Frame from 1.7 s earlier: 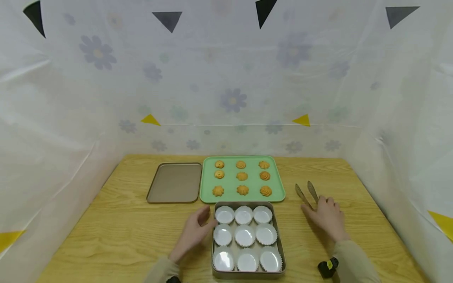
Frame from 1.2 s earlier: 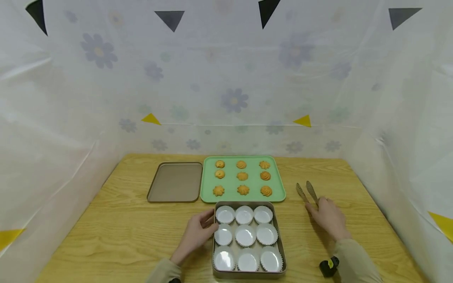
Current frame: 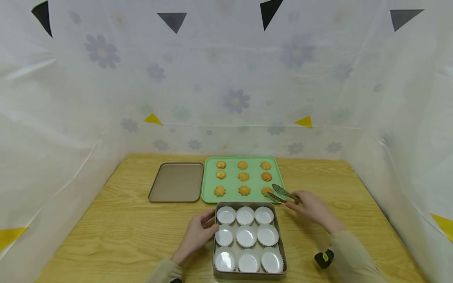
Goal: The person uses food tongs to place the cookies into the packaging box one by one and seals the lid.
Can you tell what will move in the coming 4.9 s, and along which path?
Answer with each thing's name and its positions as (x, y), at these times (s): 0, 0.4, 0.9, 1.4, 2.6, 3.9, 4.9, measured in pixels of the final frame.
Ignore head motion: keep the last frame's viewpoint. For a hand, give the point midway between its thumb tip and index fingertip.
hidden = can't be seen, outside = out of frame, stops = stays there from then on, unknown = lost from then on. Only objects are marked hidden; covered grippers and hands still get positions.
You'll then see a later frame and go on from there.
metal food tongs: (284, 197) (280, 194) (279, 194) (279, 194) (250, 202) (239, 213) (240, 210)
golden swirl cookie: (267, 191) (267, 191) (268, 191) (268, 190) (238, 200) (228, 213) (228, 218)
right hand: (291, 206) (287, 204) (285, 203) (285, 204) (259, 207) (248, 218) (248, 214)

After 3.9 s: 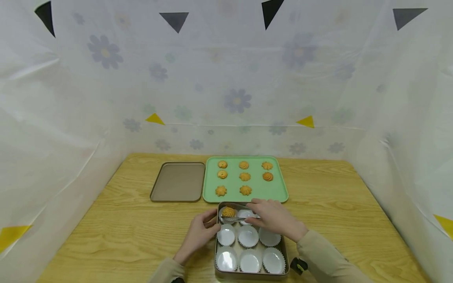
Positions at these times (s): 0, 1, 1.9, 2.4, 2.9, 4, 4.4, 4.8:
metal food tongs: (240, 212) (241, 210) (280, 182) (276, 178) (276, 178) (278, 182) stops
right hand: (249, 218) (250, 214) (286, 192) (282, 187) (282, 186) (283, 192) stops

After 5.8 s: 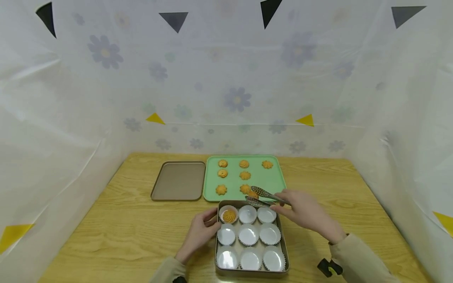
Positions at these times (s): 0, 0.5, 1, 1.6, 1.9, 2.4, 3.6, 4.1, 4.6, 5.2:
metal food tongs: (265, 199) (260, 210) (259, 212) (258, 214) (257, 211) (272, 182) (276, 167) stops
round swirl cookie: (253, 194) (248, 208) (247, 210) (247, 215) (246, 219) stops
right hand: (274, 207) (269, 218) (268, 219) (267, 219) (266, 218) (279, 188) (282, 175) (278, 172) (278, 169) (282, 178)

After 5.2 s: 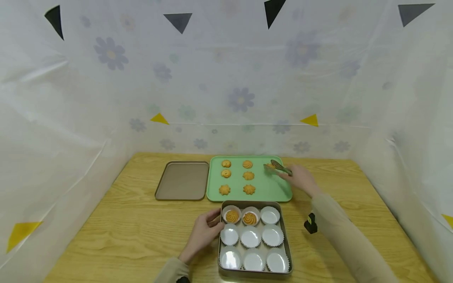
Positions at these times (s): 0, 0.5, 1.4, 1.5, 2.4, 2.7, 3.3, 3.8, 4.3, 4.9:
metal food tongs: (279, 169) (280, 175) (281, 194) (281, 195) (279, 201) (279, 201) (279, 201) (279, 200) (280, 203) (282, 206)
flower-shaped cookie: (270, 166) (270, 169) (268, 187) (268, 188) (266, 195) (266, 196) (266, 195) (266, 196) (266, 199) (270, 202)
right hand: (286, 178) (287, 184) (288, 200) (288, 201) (288, 205) (288, 206) (288, 206) (288, 206) (289, 209) (291, 211)

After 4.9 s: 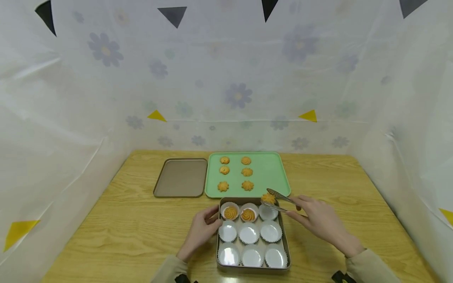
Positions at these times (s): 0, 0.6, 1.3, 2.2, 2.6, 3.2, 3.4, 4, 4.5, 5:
metal food tongs: (280, 202) (280, 208) (277, 211) (273, 199) (267, 187) (258, 187) stops
flower-shaped cookie: (268, 199) (269, 207) (267, 209) (267, 214) stops
right hand: (289, 207) (291, 215) (288, 218) (280, 205) (274, 196) (265, 192) stops

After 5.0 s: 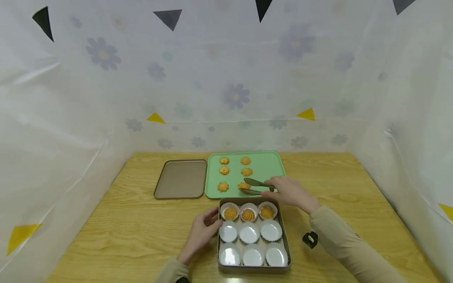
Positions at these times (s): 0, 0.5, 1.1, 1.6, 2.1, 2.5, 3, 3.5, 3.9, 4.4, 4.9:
metal food tongs: (256, 188) (257, 186) (259, 193) (260, 201) (255, 222) (247, 226) (244, 227) (244, 228) (249, 224) (259, 203) (264, 194)
flower-shaped cookie: (244, 186) (244, 183) (244, 190) (245, 198) (239, 221) (233, 228) (230, 229) (230, 233) stops
right hand: (265, 190) (267, 191) (268, 196) (270, 204) (265, 222) (257, 229) (257, 232) (257, 234) (257, 224) (267, 206) (273, 202)

